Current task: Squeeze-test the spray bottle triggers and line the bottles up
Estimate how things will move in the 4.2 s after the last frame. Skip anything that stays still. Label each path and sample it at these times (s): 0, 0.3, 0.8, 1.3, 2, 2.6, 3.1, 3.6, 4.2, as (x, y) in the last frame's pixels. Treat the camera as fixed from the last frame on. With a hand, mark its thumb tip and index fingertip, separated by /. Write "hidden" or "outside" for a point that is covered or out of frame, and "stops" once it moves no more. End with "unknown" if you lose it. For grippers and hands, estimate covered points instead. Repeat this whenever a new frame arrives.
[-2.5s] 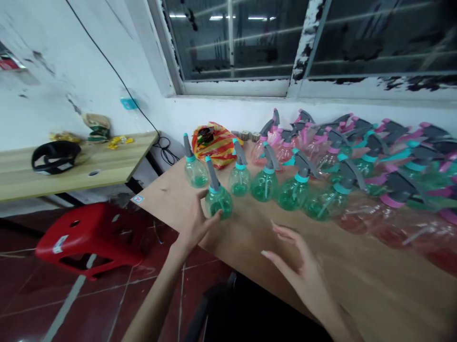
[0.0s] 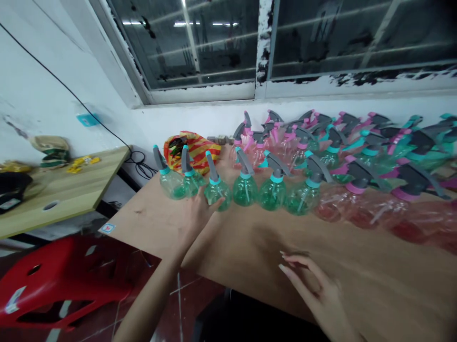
green spray bottle: (216, 188) (242, 225) (321, 255) (328, 255) (327, 255) (324, 252) (318, 242) stops
left hand: (221, 198)/(208, 186) (248, 240)/(231, 221) (327, 288)/(298, 251) (275, 253)/(266, 236) (270, 250)/(266, 237) (278, 251)/(276, 232) (279, 245)/(276, 226) stops
right hand: (286, 270)/(286, 261) (276, 267)/(281, 239) (307, 239)/(316, 220) (316, 239)/(312, 228) (307, 243)/(308, 217) (308, 240)/(305, 217) (306, 230)/(300, 212) (305, 229)/(304, 221) (304, 231)/(306, 208)

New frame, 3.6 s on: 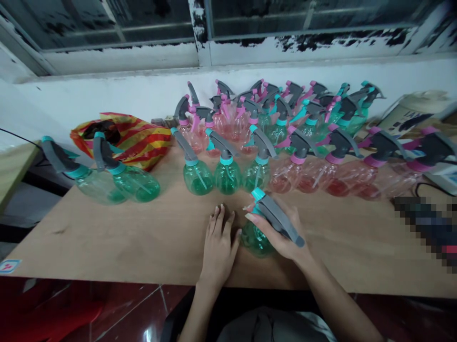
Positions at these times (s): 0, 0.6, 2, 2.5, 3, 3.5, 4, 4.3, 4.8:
right hand: (250, 216)/(249, 209) (250, 218)/(250, 194) (250, 218)/(245, 201) (250, 217)/(243, 201) (249, 216)/(247, 208) (247, 222)/(252, 186) (248, 221)/(250, 191) (248, 218)/(244, 202) (245, 216)/(244, 212)

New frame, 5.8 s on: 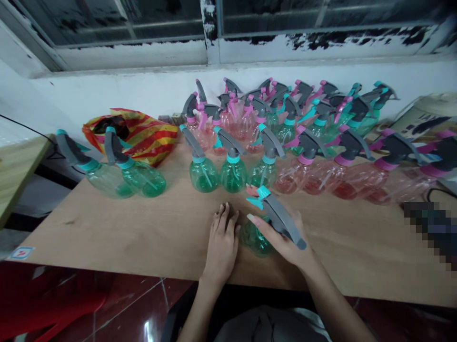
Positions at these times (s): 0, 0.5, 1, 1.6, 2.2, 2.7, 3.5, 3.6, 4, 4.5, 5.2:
green spray bottle: (265, 227) (264, 227) (243, 224) (172, 208) (171, 178) (169, 172) stops
green spray bottle: (203, 168) (203, 168) (203, 168) (203, 168) (203, 168) (202, 171) (235, 230) (246, 231) (283, 240) (285, 235) (292, 236)
left hand: (235, 226)/(239, 212) (236, 226)/(239, 213) (222, 233)/(226, 217) (179, 219)/(162, 201) (174, 189)/(160, 176) (168, 203)/(153, 187) (241, 254)/(226, 212) (255, 259)/(239, 214) (295, 274)/(272, 222) (280, 259)/(263, 219) (250, 233)/(244, 210)
right hand: (252, 218)/(248, 204) (253, 217)/(246, 203) (226, 215)/(229, 194) (156, 220)/(171, 188) (205, 186)/(214, 176) (192, 175)/(211, 164) (229, 244)/(249, 225) (244, 241)/(259, 221) (271, 230)/(273, 202) (278, 219)/(274, 204) (279, 216)/(280, 220)

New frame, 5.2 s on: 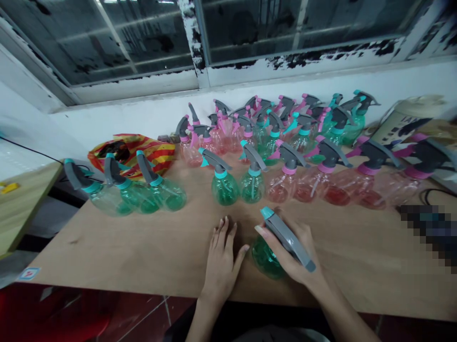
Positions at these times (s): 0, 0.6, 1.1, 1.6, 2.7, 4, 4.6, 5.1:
green spray bottle: (275, 249) (276, 251) (273, 249) (273, 249) (272, 250) (264, 241) stops
right hand: (261, 229)/(262, 233) (260, 239)/(259, 211) (262, 238)/(256, 216) (261, 231)/(260, 227) (262, 237)/(261, 214) (252, 225)/(247, 210) (249, 222)/(252, 223) (248, 225)/(245, 210)

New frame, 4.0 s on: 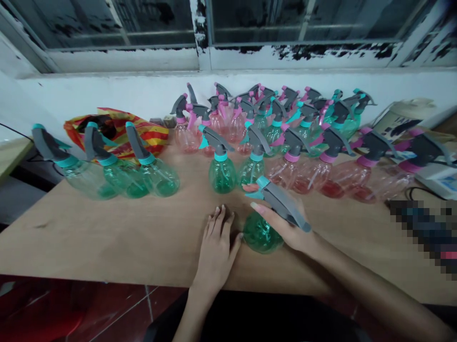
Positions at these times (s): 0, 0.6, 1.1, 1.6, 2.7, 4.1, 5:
green spray bottle: (267, 223) (268, 225) (267, 225) (268, 223) (274, 230) (192, 173) (188, 167)
left hand: (237, 234)/(234, 214) (235, 235)/(234, 215) (236, 237)/(235, 215) (236, 237)/(236, 216) (248, 254)/(241, 220) (195, 232)/(194, 215) (233, 178)/(230, 159)
right hand: (253, 208)/(248, 192) (251, 204)/(252, 206) (250, 208)/(246, 192) (251, 206)/(245, 191) (266, 262)/(277, 189) (183, 183)/(200, 163) (304, 240)/(301, 233)

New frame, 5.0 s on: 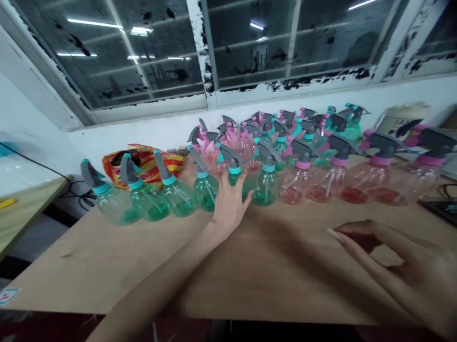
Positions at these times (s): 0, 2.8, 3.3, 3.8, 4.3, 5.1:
green spray bottle: (234, 181) (302, 204) stops
left hand: (249, 190)/(245, 172) (270, 245)/(267, 218) stops
right hand: (341, 241)/(335, 236) (287, 194)/(278, 181) (287, 193)/(282, 190) unknown

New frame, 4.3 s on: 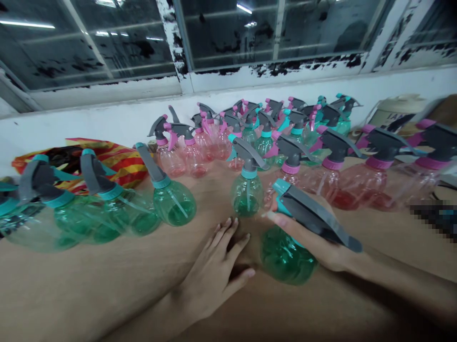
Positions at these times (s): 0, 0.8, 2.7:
left hand: (253, 272)/(248, 236) (251, 270)/(249, 236) (243, 254)/(241, 228)
right hand: (269, 215)/(270, 217) (267, 224)/(255, 198) (268, 233)/(253, 207)

